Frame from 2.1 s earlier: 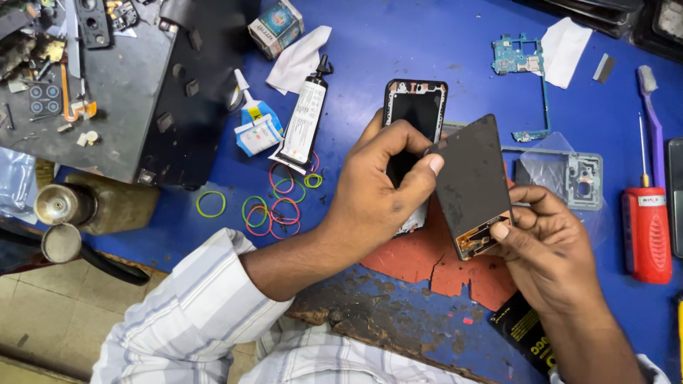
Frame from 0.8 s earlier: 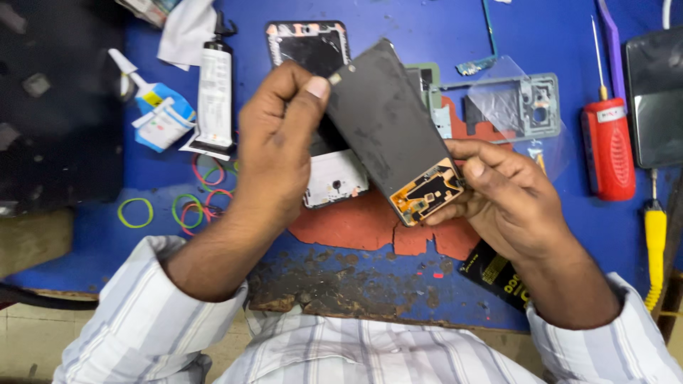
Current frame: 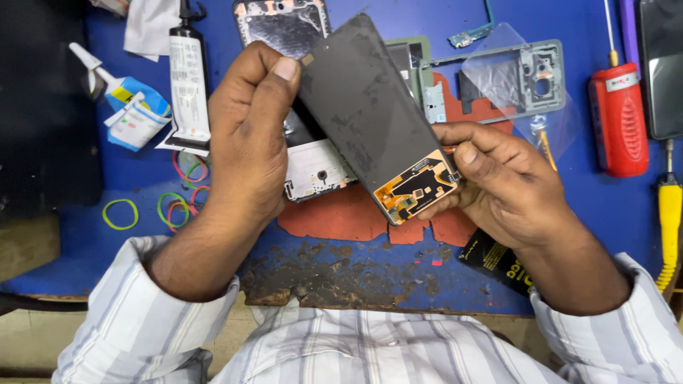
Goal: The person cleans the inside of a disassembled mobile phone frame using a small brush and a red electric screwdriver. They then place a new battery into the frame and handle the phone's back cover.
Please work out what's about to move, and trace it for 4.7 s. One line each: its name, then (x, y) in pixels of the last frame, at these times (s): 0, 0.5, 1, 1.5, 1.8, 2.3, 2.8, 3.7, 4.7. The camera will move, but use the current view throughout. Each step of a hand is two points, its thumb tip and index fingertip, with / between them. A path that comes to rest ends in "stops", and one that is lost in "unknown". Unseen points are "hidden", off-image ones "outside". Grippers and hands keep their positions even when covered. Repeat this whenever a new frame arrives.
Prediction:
black display panel with orange flex circuit: (376, 119) (379, 114) (376, 113) (369, 116) (368, 121) (444, 52) (440, 58) (419, 77) (540, 27)
phone frame with battery: (301, 112) (306, 109) (308, 104) (308, 102) (305, 97) (353, 140) (359, 140) (351, 135) (337, 107)
left hand: (289, 58)/(295, 99) (296, 59)/(299, 94) (297, 57)/(300, 97) (300, 54)/(300, 96) (305, 55)/(302, 97) (394, 150)/(365, 157) (380, 150)/(363, 156) (383, 135)/(385, 136) (258, 51)/(330, 14)
right hand: (470, 149)/(425, 136) (469, 147)/(433, 130) (457, 156)/(429, 129) (443, 158)/(419, 125) (420, 167)/(403, 131) (468, 115)/(467, 80) (469, 113)/(468, 78) (447, 145)/(444, 101) (570, 57)/(581, 17)

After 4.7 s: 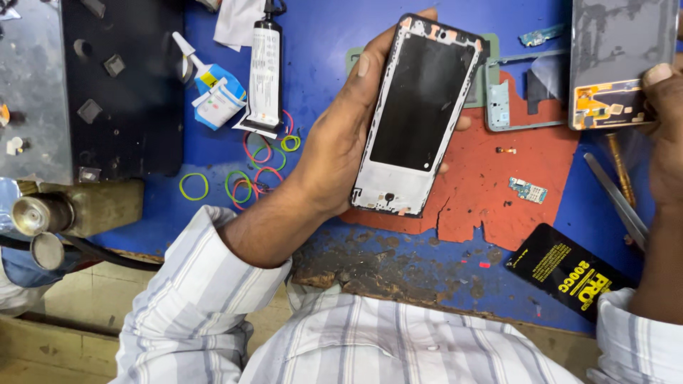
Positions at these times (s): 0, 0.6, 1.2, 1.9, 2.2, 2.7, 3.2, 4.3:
black display panel with orange flex circuit: (622, 45) (608, 47) (591, 61) stops
phone frame with battery: (416, 115) (419, 116) (411, 113) (387, 101) (376, 99) (355, 90) (395, 108) (409, 247)
black card with yellow PRO lettering: (569, 274) (569, 274) (569, 274) (569, 274) (569, 274) (569, 274) (569, 274) (567, 301)
left hand: (357, 62)/(417, 29) (412, 138)/(415, 11) (365, 73)/(406, 20) (321, 58)/(408, 34) (307, 55)/(400, 28) (301, 62)/(373, 45) (380, 138)/(351, 20) (422, 302)/(323, 171)
right hand: (653, 76)/(669, 36) (638, 66)/(658, 27) (651, 89)/(637, 74) (452, 186)/(460, 190) (647, 183)/(605, 184) outside outside (522, 294)/(561, 247)

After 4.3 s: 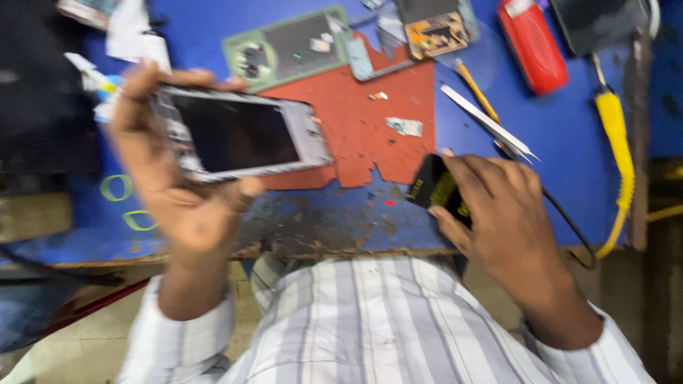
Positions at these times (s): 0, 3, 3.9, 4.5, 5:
phone frame with battery: (243, 133) (256, 176) (227, 211) (350, 164) (379, 138)
black card with yellow PRO lettering: (454, 194) (457, 170) stops
yellow battery packet: hidden hidden (253, 150) (253, 150) (303, 162)
left hand: (260, 175)/(144, 74) (215, 218)/(195, 120) (189, 261)/(161, 161) (259, 215)/(205, 119) (287, 204)/(262, 125)

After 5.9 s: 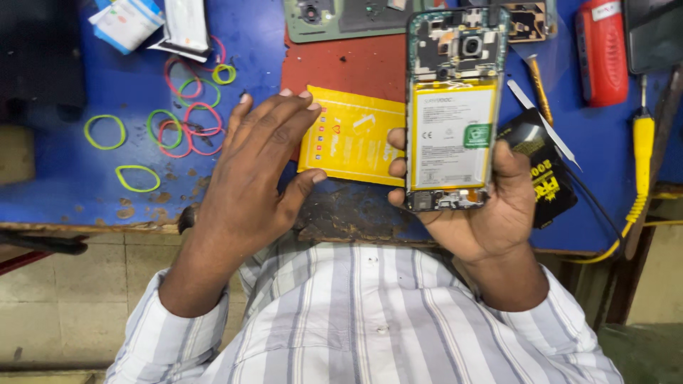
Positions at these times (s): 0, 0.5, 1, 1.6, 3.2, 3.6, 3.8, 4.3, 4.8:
phone frame with battery: (455, 109) (398, 126) (370, 133) (377, 141) (377, 141) (377, 141) (377, 141) (377, 141) (391, 147)
small metal scraper blade: hidden hidden hidden hidden hidden (323, 215) (359, 235) (408, 216) (468, 172)
left hand: (319, 173)/(313, 106) (218, 204)/(235, 178) (215, 221)/(206, 206) outside outside (301, 272)/(290, 268) (342, 262)/(335, 255) (338, 208)/(334, 200) (339, 181)/(332, 92)
right hand: (515, 143)/(433, 109) (424, 180)/(421, 127) (400, 179)/(386, 123) (404, 165)/(417, 154) (360, 228)/(374, 225) (349, 248)/(361, 215) (385, 245)/(376, 222) (427, 220)/(431, 207) (468, 166)/(479, 161)

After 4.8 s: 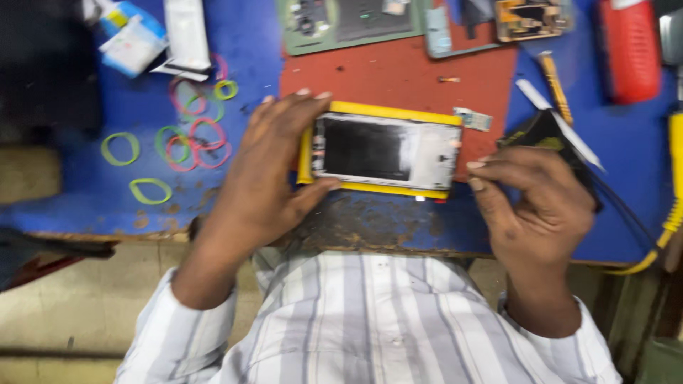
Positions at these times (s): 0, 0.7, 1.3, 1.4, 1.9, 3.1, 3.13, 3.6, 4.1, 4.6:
phone frame with battery: (386, 151) (367, 141) (363, 136) (363, 136) (367, 137) (372, 139) stops
small metal scraper blade: (467, 176) (323, 148) (321, 143) (319, 144) (319, 140) (321, 165) (322, 163) (320, 176) (323, 166) (320, 173)
left hand: (336, 186)/(322, 100) (322, 182)/(287, 81) (321, 181)/(279, 74) (319, 182)/(280, 75) (320, 184)/(285, 79) (324, 182)/(295, 87) stops
right hand: (467, 170)/(478, 165) (337, 153)/(332, 137) (334, 150)/(331, 135) (333, 149)/(331, 136) (330, 145)/(330, 133) (331, 169)/(327, 155) (331, 167)/(328, 154) (328, 177)/(324, 162) (330, 170)/(330, 156) (329, 174)/(326, 162)

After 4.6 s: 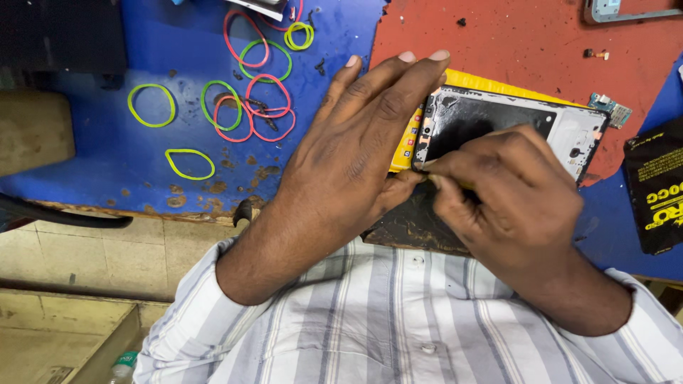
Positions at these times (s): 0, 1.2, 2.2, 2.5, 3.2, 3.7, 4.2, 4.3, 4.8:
small metal scraper blade: (424, 172) (441, 161) (437, 110) (435, 112) (436, 113) (432, 130) (434, 126) (431, 135) (568, 99)
left hand: (418, 182)/(437, 60) (421, 184)/(440, 55) (424, 186)/(422, 32) (424, 187)/(420, 33) (420, 189)/(419, 38) (419, 191)/(427, 44) (420, 189)/(427, 45) (420, 189)/(427, 45) (421, 198)/(436, 86)
right hand: (432, 172)/(440, 160) (457, 160)/(463, 144) (454, 114)/(460, 107) (453, 119)/(458, 109) (451, 121)/(453, 109) (447, 136)/(454, 124) (447, 136)/(451, 122) (448, 143)/(452, 129) (566, 122)/(578, 107)

